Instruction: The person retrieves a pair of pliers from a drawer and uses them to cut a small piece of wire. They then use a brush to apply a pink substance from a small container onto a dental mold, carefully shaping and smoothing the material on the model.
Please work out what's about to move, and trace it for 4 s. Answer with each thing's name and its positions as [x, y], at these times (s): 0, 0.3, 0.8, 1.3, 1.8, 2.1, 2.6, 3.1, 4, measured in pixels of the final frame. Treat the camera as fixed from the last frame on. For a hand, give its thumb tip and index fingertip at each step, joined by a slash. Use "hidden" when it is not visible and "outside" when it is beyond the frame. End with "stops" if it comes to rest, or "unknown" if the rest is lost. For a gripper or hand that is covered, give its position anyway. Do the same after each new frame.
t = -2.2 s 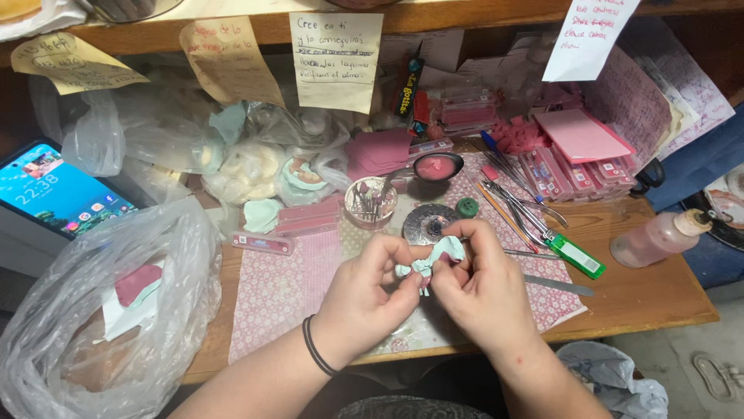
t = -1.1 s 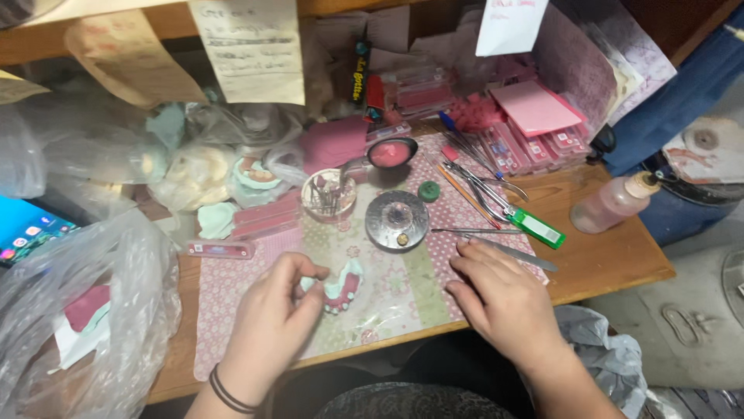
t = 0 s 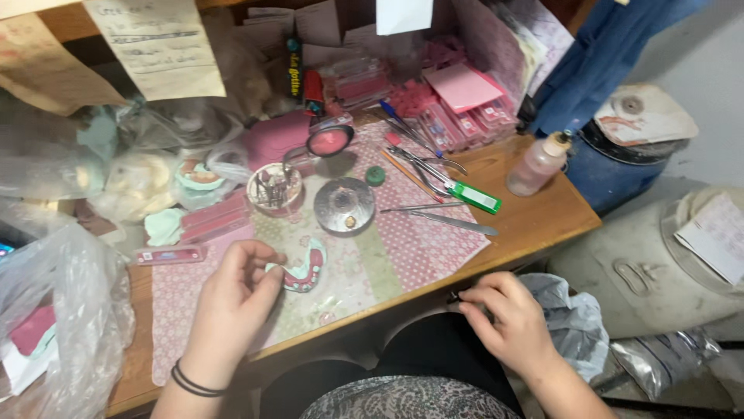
wooden tool drawer: [448, 298] [453, 291] [483, 372] [487, 384] stops
red and black cutting pliers: hidden hidden outside outside outside outside outside [491, 382] [710, 379]
white toothbrush: hidden hidden [487, 367] [472, 333] [484, 373] [416, 370] stops
left hand: [277, 275]/[273, 259] [269, 300]/[255, 282] outside outside outside outside outside outside [596, 403]/[560, 391]
right hand: [465, 303]/[465, 296] [463, 312]/[450, 298] outside [475, 352]/[491, 334] [462, 352]/[490, 358] [490, 339]/[507, 329] [461, 334]/[474, 333] [472, 375]/[484, 331] [647, 348]/[623, 355]

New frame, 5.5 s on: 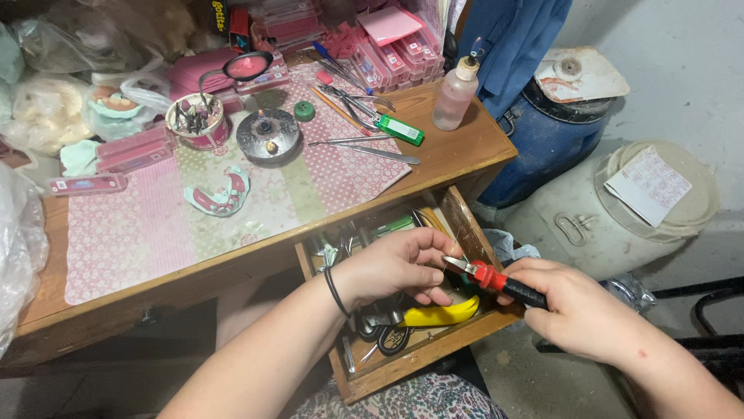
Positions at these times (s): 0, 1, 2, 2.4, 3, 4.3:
wooden tool drawer: [407, 297] [407, 297] [407, 297] [407, 297] [407, 297] [396, 286]
red and black cutting pliers: [494, 280] [486, 277] [486, 274] [489, 280] [482, 297] [406, 267]
left hand: [440, 280]/[456, 259] [437, 277]/[452, 256] [439, 274]/[452, 254] [442, 280]/[454, 260] [421, 279]/[441, 253] [384, 351]/[400, 351]
right hand: [526, 309]/[495, 299] [530, 310]/[504, 304] [532, 311]/[512, 286] [521, 317]/[487, 286] [494, 323]/[495, 303] [469, 252]/[483, 262]

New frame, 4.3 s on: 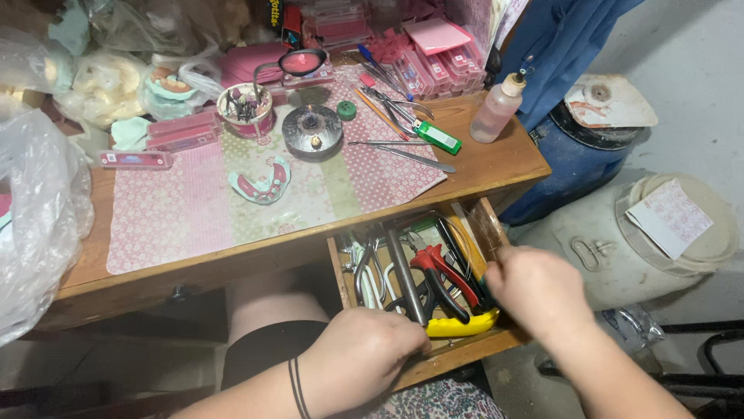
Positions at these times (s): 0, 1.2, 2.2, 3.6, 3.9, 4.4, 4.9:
wooden tool drawer: [424, 291] [397, 231] hidden hidden hidden hidden hidden
steel wire-bending pliers: [399, 111] [399, 111] [376, 90] [330, 131] [334, 118] [318, 171] [318, 182]
left hand: [412, 353]/[427, 354] [273, 262]/[273, 252] [236, 106]/[241, 104] [256, 136]/[264, 136] [290, 155]/[276, 155] [252, 145]/[242, 142] [264, 154]/[251, 151]
right hand: [495, 265]/[508, 277] [415, 216]/[442, 221] [386, 106]/[401, 118] [308, 164]/[304, 161] [320, 151]/[317, 158] [306, 185]/[287, 173] [306, 195]/[292, 194]

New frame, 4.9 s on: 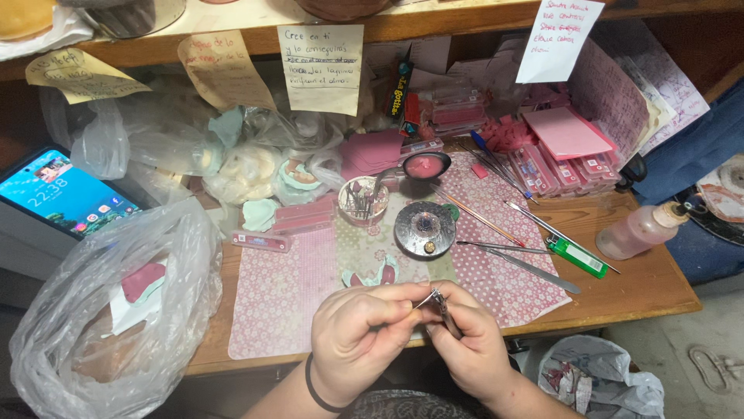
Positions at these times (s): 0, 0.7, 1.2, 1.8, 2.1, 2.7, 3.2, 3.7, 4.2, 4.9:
steel wire-bending pliers: [445, 312] [463, 340] [458, 340] [457, 335] [457, 336] [454, 333] [458, 326] [456, 327] [462, 309] [484, 320]
short piece of wire: [423, 301] [447, 348] [445, 346] [458, 322] [461, 323] [454, 320] [469, 314] [453, 313] [443, 311] [452, 322]
left hand: [417, 315]/[406, 314] [434, 358]/[426, 350] [439, 353]/[424, 345] [440, 348]/[429, 340] [443, 346]/[432, 339] [445, 342]/[435, 335] [446, 337]/[445, 329] [439, 328]/[439, 325] [434, 316]/[435, 313] [441, 324]/[439, 320]
right hand: [429, 322]/[416, 320] [446, 337]/[447, 350] [444, 337]/[451, 351] [440, 330]/[435, 332] [442, 330]/[436, 333] [447, 325]/[442, 333] [446, 324]/[442, 317] [453, 318]/[450, 328] [467, 316]/[446, 301] [492, 323]/[477, 327]

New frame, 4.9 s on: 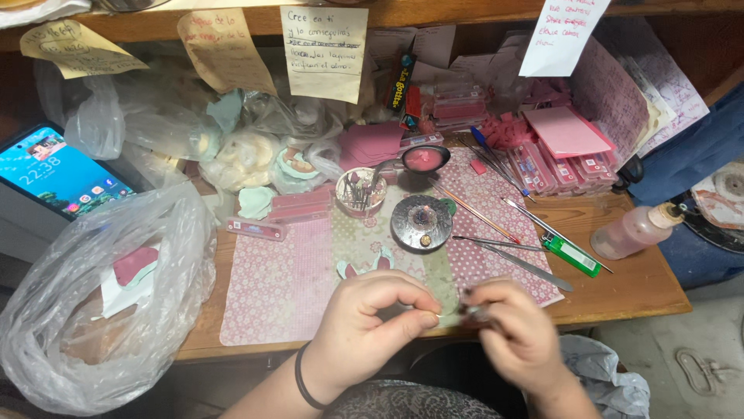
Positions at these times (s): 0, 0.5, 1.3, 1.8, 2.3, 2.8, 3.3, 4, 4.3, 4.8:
steel wire-bending pliers: [479, 314] [471, 329] [477, 334] [480, 337] [485, 340] [488, 343] [490, 348] [494, 284] [492, 279] [505, 282]
short piece of wire: [448, 314] [478, 318] [487, 323] [492, 327] [495, 332] [499, 336] [506, 347] [353, 284] stops
left hand: [437, 316]/[434, 311] [458, 333]/[456, 329] [468, 340]/[463, 335] [471, 342]/[470, 336] [477, 352]/[474, 345] [477, 356]/[480, 351] [480, 364]/[480, 356] [360, 262]/[361, 267] [356, 275]/[361, 270] [353, 276]/[361, 272]
right hand: [487, 318]/[471, 321] [461, 324]/[458, 323] [460, 336]/[454, 318] [460, 339]/[461, 317] [458, 349]/[460, 307] [464, 351]/[456, 309] [464, 355]/[457, 313] [490, 294]/[500, 289] [489, 290]/[507, 282] [394, 283]/[384, 271]

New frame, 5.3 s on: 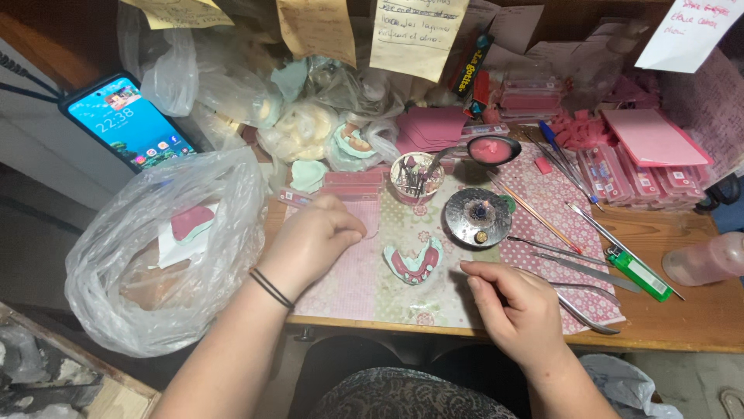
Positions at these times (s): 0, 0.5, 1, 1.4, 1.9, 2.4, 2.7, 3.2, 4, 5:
mint dental model with pink wax: [413, 263] [413, 263] [421, 263] [430, 256] [446, 251] [437, 249] [438, 247] [434, 245] [439, 247] [431, 281]
pink bottle with nozzle: [706, 260] [706, 260] [728, 259] [675, 281] [471, 297] [460, 299] [454, 294] [473, 292] [455, 298] [732, 247]
left hand: [359, 234]/[365, 233] [368, 242]/[359, 222] [440, 287]/[398, 232] [437, 273]/[413, 220] [438, 274]/[428, 222] [438, 270]/[416, 214] [428, 274]/[416, 215] [442, 266]/[412, 214] [431, 269]/[414, 217] [439, 307]/[418, 253]
right hand: [472, 282]/[467, 272] [530, 305]/[525, 293] [696, 273]/outside [644, 291]/[723, 277] [462, 327]/[481, 275] [455, 326]/[470, 275] [447, 321]/[464, 270] [467, 311]/[482, 266] [449, 324]/[460, 277] [601, 282]/[596, 265]

